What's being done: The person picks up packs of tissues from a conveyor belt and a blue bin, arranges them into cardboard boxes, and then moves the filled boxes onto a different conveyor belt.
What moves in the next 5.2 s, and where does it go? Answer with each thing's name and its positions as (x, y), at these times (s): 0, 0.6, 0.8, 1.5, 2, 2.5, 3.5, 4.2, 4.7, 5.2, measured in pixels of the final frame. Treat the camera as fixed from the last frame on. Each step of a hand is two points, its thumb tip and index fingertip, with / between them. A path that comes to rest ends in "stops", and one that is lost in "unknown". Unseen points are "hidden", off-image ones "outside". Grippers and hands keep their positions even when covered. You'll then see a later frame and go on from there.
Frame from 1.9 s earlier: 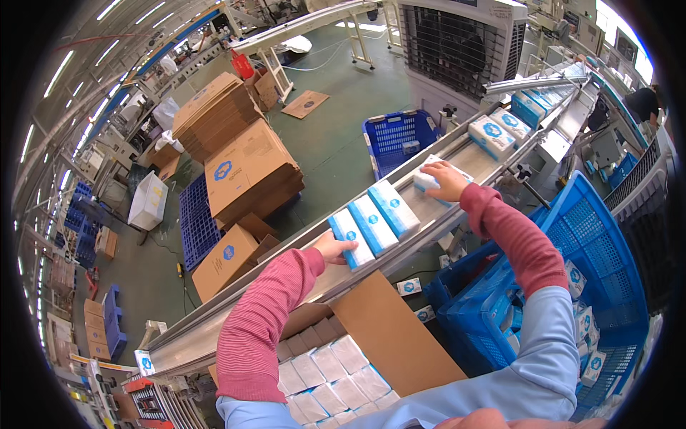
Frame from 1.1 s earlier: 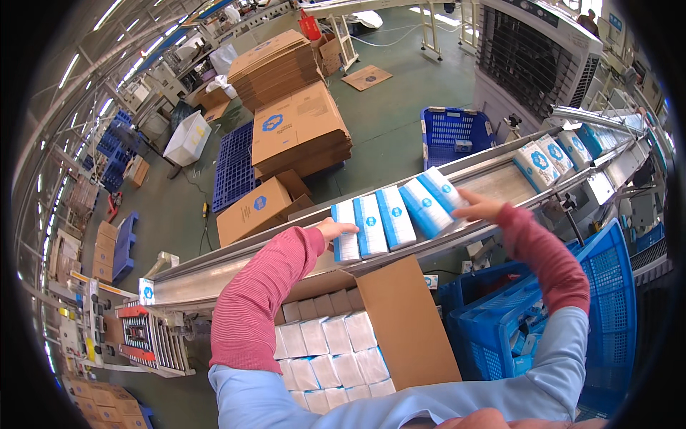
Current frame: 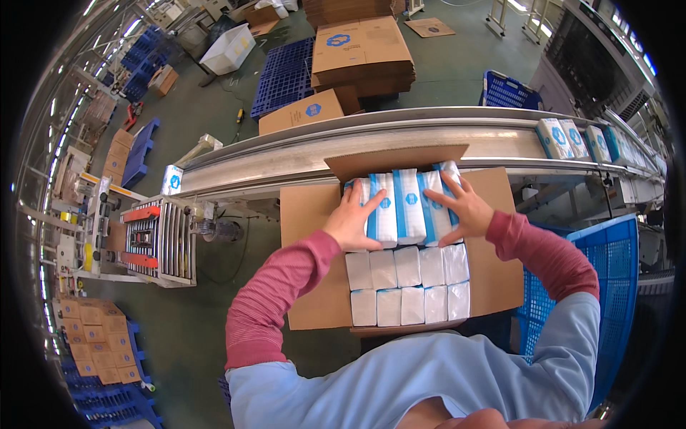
filled brown cardboard box: (405, 252) (405, 252) (405, 252) (409, 274) (391, 257) (395, 268) (371, 286) (203, 282) (145, 240) (124, 225)
row of five tissue packs: (407, 206) (402, 191) (403, 196) (392, 233) hidden hidden hidden hidden hidden hidden
left hand: (378, 247)/(382, 191) (373, 225)/(393, 204) (382, 213)/(398, 194) (350, 250)/(353, 225) (262, 205)/(289, 203) (390, 203)/(382, 176) (310, 238)/(302, 229) (166, 276)/(171, 283) (132, 224)/(131, 225) (139, 223)/(130, 216)
right hand: (444, 242)/(431, 191) (429, 223)/(409, 196) (423, 215)/(407, 190) (400, 352)/(396, 338) (406, 240)/(415, 217) (453, 290)/(465, 258) (446, 292)/(434, 285) (293, 262)/(284, 266) (195, 235)/(190, 239) (166, 222)/(167, 226)

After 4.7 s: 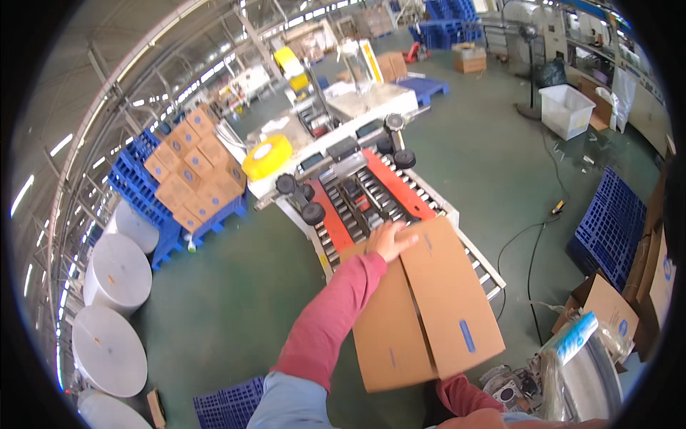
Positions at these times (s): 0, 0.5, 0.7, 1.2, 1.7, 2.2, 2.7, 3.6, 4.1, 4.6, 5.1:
filled brown cardboard box: (420, 305) (389, 201) (386, 209) (393, 255) stops
left hand: (416, 238)/(404, 225) (427, 252)/(420, 218) (393, 226)/(396, 200) (425, 326)/(432, 317) outside outside outside unknown
right hand: (462, 343)/(447, 332) (432, 256)/(423, 256) (400, 274)/(397, 276) unknown

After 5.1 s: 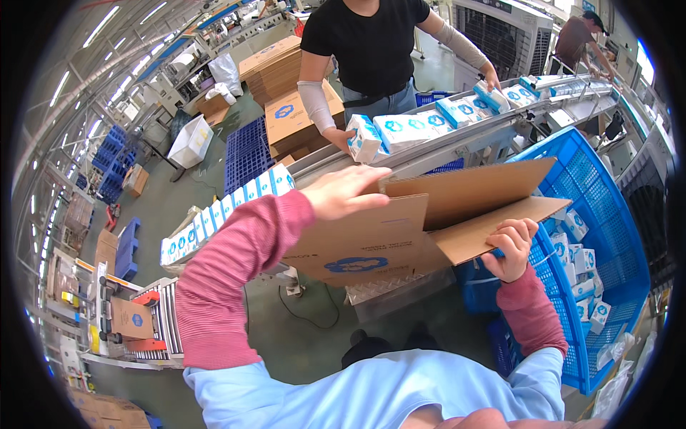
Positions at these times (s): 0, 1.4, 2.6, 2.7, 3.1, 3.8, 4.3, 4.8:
brown cardboard box with blue logo: (413, 225) (342, 224) (309, 279) (319, 287) (373, 277) (383, 242) (357, 273) (343, 255)
left hand: (383, 202)/(388, 174) (267, 339)/(309, 293) (262, 346)/(261, 333) (318, 358)/(312, 351) (404, 358)/(415, 329) (331, 281)/(319, 270) (396, 359)/(385, 308) (373, 335)/(355, 300)
right hand: (481, 253)/(495, 244) (423, 259)/(413, 229) (467, 233)/(440, 243) (470, 262)/(449, 254) (454, 245)/(442, 203) (441, 233)/(446, 210) (422, 230)/(418, 207) (428, 235)/(422, 209)

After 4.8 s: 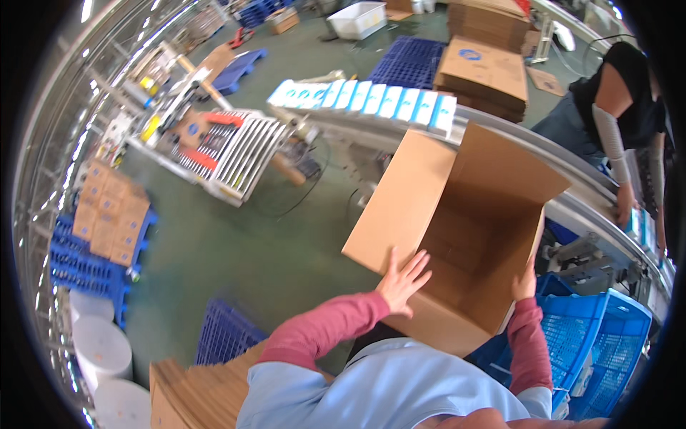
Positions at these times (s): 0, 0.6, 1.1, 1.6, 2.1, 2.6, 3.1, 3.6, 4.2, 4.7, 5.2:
brown cardboard box with blue logo: (466, 236) (472, 208) stops
row of six tissue packs: (401, 104) (398, 110) (411, 115) (471, 107) (472, 256) (453, 255) (460, 279) (439, 285) (438, 287) (441, 278) (443, 269)
left hand: (412, 315)/(430, 275) (357, 106)/(350, 103) (377, 113)/(368, 107) (413, 116)/(400, 72) (423, 253)/(436, 223) (426, 250)/(435, 220) (443, 255)/(454, 240) (446, 226)/(464, 212) (432, 248)/(435, 241) (451, 223)/(452, 217) (447, 204)/(454, 192)
right hand: (519, 277)/(536, 254) (486, 152)/(491, 146) (448, 131)/(467, 130) (552, 156)/(564, 115) (505, 307)/(523, 280) (483, 295)/(497, 287) (450, 280)/(447, 255) (420, 290)/(418, 273) (413, 281)/(425, 275) (409, 254)/(417, 254) (416, 252)/(421, 247)

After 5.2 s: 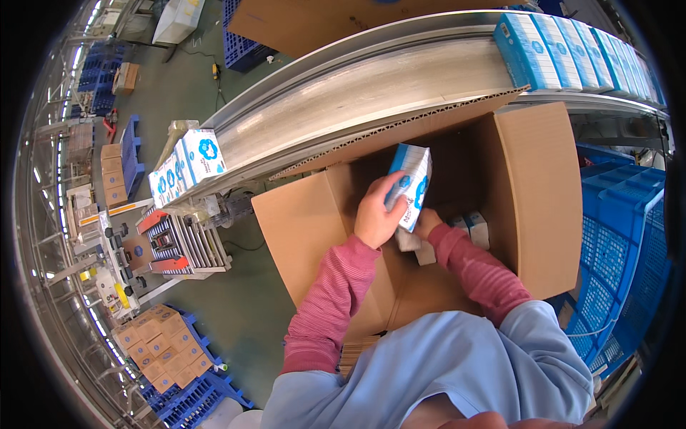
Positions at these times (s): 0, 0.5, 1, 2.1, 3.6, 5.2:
row of six tissue packs: (445, 234) (450, 233) (445, 239) (463, 259) stops
row of four tissue packs: (552, 51) (552, 51) (552, 51) (422, 25) (475, 228) (475, 228)
row of five tissue packs: (622, 66) (622, 66) (622, 66) hidden (403, 60) (441, 178)
left hand: (402, 198)/(401, 174) (421, 196)/(414, 181) (421, 196)/(415, 196) (349, 101)/(251, 34) (314, 71)/(307, 79) (417, 180)/(397, 167)
right hand: (405, 229)/(406, 216) (408, 244)/(407, 233) (407, 225)/(414, 198) (544, 86)/(563, 9) (469, 64)/(490, 29) (456, 165)/(467, 133)

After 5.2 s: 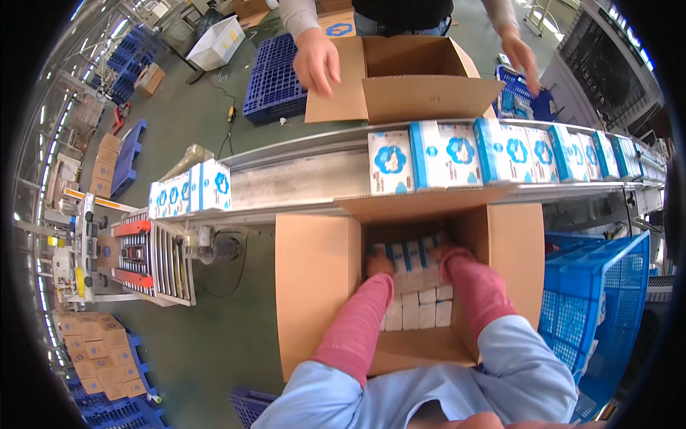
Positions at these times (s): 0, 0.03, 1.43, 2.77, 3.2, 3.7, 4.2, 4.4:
row of five tissue packs: (409, 261) (420, 262) (422, 277) hidden hidden hidden hidden hidden
row of blue and white tissue packs: (429, 157) (429, 157) (361, 156) (452, 281) (430, 246) (438, 255) (433, 246) (411, 243)
left hand: (389, 258)/(374, 245) (397, 256)/(384, 243) (329, 162)/(331, 160) (416, 284)/(394, 259) (414, 254)/(414, 235) (419, 221)/(412, 213) (432, 255)/(425, 242) (466, 261)/(465, 244)
right hand: (425, 249)/(438, 224) (429, 250)/(441, 228) (394, 160)/(394, 132) (489, 294)/(509, 261) (446, 253)/(446, 233) (433, 223)/(438, 209) (429, 256)/(435, 237) (421, 246)/(423, 240)

